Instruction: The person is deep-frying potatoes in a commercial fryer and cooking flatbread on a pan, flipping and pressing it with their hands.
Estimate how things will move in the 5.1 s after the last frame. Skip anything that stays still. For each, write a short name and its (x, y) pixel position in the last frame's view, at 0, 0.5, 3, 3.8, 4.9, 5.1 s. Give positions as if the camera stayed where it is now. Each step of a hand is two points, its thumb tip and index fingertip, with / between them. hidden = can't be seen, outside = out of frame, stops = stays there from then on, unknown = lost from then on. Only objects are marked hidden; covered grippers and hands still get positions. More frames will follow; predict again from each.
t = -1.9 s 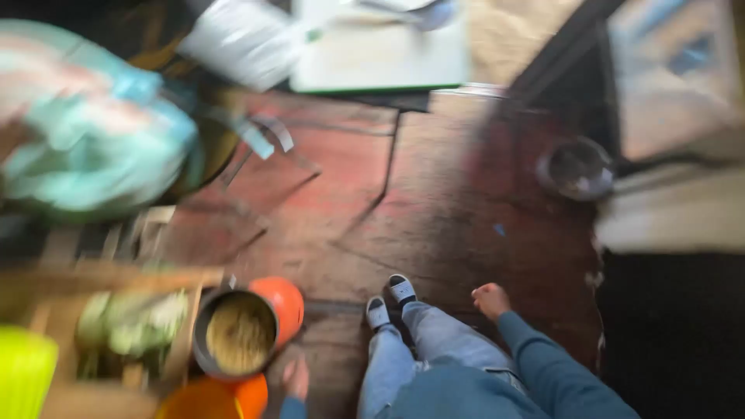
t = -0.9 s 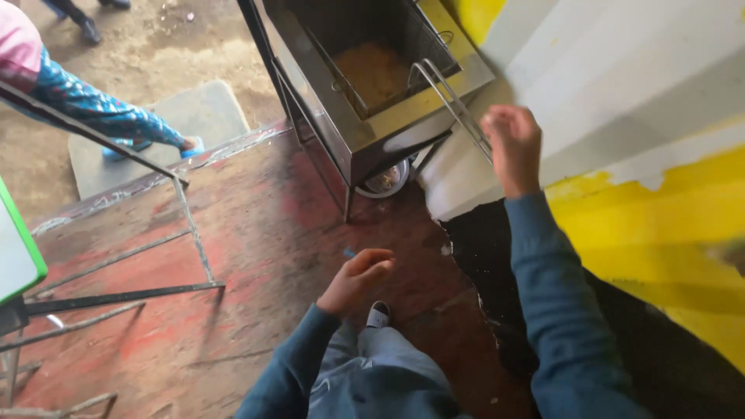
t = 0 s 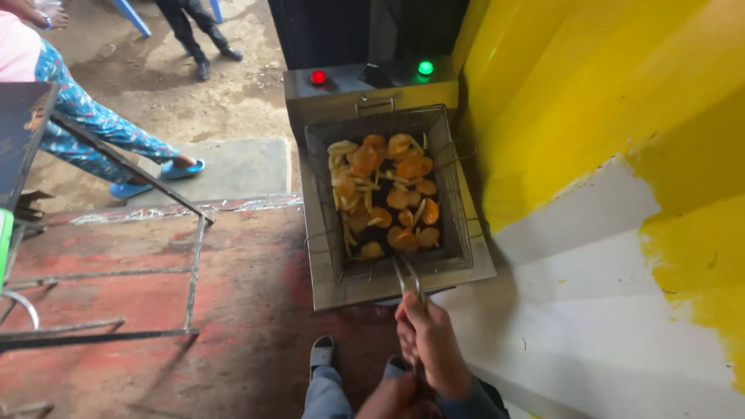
wire fryer basket with long handle: (388, 192) (391, 188) (384, 197) (408, 188) (395, 198) (396, 201)
left hand: (438, 405)/(448, 389) (431, 378)/(432, 375) unknown
right hand: (407, 293)/(402, 320) (405, 267)/(403, 297) (440, 318)/(439, 318) (435, 266)/(430, 288) (425, 236)/(415, 258) (423, 237)/(416, 258)

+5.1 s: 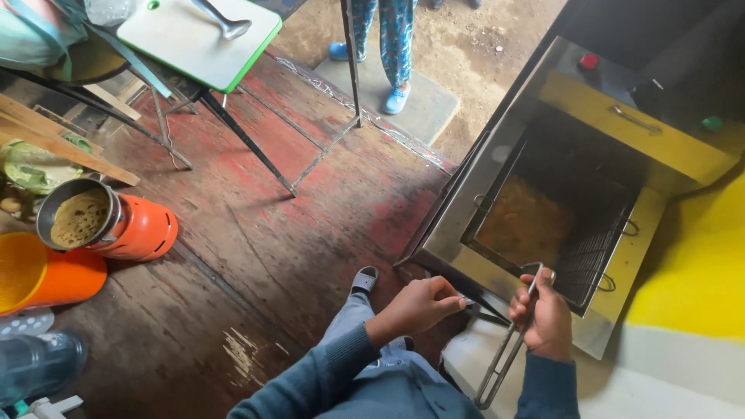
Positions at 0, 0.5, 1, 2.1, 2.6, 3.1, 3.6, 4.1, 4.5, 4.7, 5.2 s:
wire fryer basket with long handle: (549, 221) (550, 220) (552, 215) hidden hidden hidden (582, 238) (595, 220) (590, 213) stops
left hand: (464, 302)/(455, 304) (483, 339)/(471, 336) (488, 354)/(474, 346) (392, 300)/(394, 294) (291, 351)/(300, 345) (351, 352)/(346, 356) (501, 411)/(487, 400) (429, 362)/(421, 365) (383, 341)/(377, 342) (386, 349)/(380, 350) (475, 352)/(475, 343)
right hand: (546, 269)/(523, 280) (545, 266)/(525, 277) (553, 264)/(532, 274) (544, 207)/(540, 218) unknown

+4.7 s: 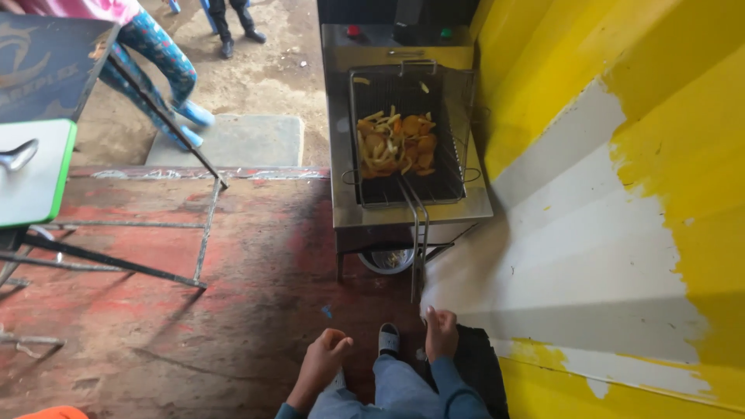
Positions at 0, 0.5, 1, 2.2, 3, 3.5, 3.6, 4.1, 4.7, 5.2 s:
orange fried potato slice: hidden hidden hidden hidden (411, 124) (411, 124) (411, 124) (407, 140) (409, 126) (399, 128)
left hand: (351, 338)/(349, 344) (407, 282)/(405, 277) (398, 260)/(397, 261) (398, 238)/(397, 240) (403, 241)/(402, 244) (401, 239)/(398, 244) (403, 241)/(402, 244) (392, 242)/(392, 245) (401, 242)/(401, 244) (396, 243)/(394, 249)
right hand: (431, 308)/(435, 314) (436, 178)/(438, 179) (423, 100)/(419, 104) unknown

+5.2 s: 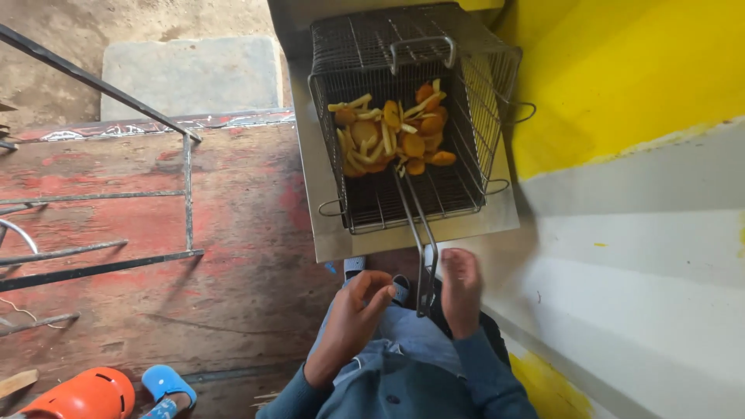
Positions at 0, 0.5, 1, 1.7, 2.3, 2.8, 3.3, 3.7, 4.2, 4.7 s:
wire fryer basket with long handle: (407, 126) (414, 146) (395, 142) (396, 144) (400, 146) (398, 145) (401, 142) (405, 139) (400, 138) (400, 143)
left hand: (394, 287)/(391, 282) (371, 285)/(378, 282) (360, 282)/(366, 279) (334, 199)/(298, 173) (365, 234)/(366, 223) (433, 304)/(423, 315) (441, 298)/(430, 315) (450, 328)/(437, 340) (434, 297)/(429, 300) (382, 266)/(379, 263)
right hand: (449, 251)/(445, 255) (443, 230)/(433, 259) (415, 209)/(419, 224) (410, 203)/(411, 222) (410, 206)/(410, 224) (411, 201)/(410, 217) (416, 198)/(413, 218) (427, 226)/(430, 244) (414, 203)/(411, 219) (416, 197)/(416, 217)

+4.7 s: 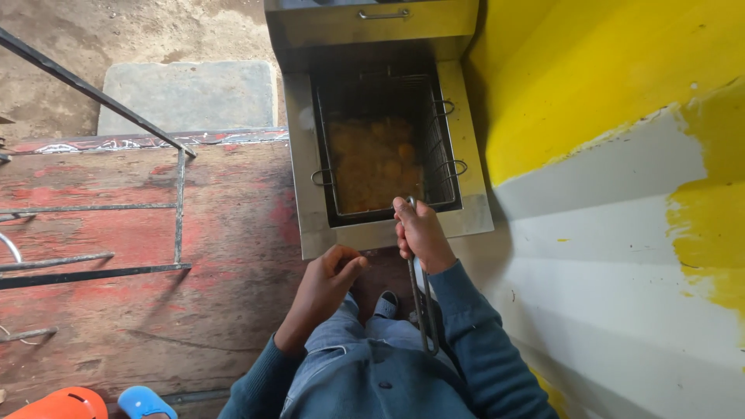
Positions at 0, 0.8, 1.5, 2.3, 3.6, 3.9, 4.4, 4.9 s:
left hand: (364, 260)/(362, 259) (367, 258)/(364, 259) (370, 258)/(368, 257) (378, 265)/(374, 264) (379, 290)/(378, 293) (380, 305)/(378, 308) (342, 321)/(342, 323) (240, 302)/(244, 302)
right hand: (398, 199)/(397, 218) (397, 196)/(397, 216) (397, 195)/(397, 215) (395, 195)/(395, 216) (395, 216)/(392, 236) (394, 216)/(395, 237) (434, 214)/(442, 212) (334, 240)/(340, 234)

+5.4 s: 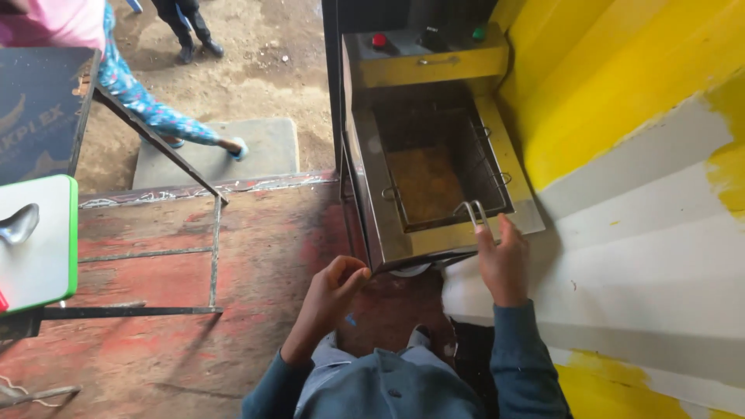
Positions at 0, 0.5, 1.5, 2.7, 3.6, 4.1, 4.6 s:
left hand: (367, 270)/(366, 267) (384, 276)/(385, 282) (395, 281)/(393, 286) (397, 280)/(395, 287) (400, 281)/(396, 288) (397, 281)/(395, 287) (394, 283)/(393, 287)
right hand: (479, 226)/(497, 218) (461, 211)/(473, 216) stops

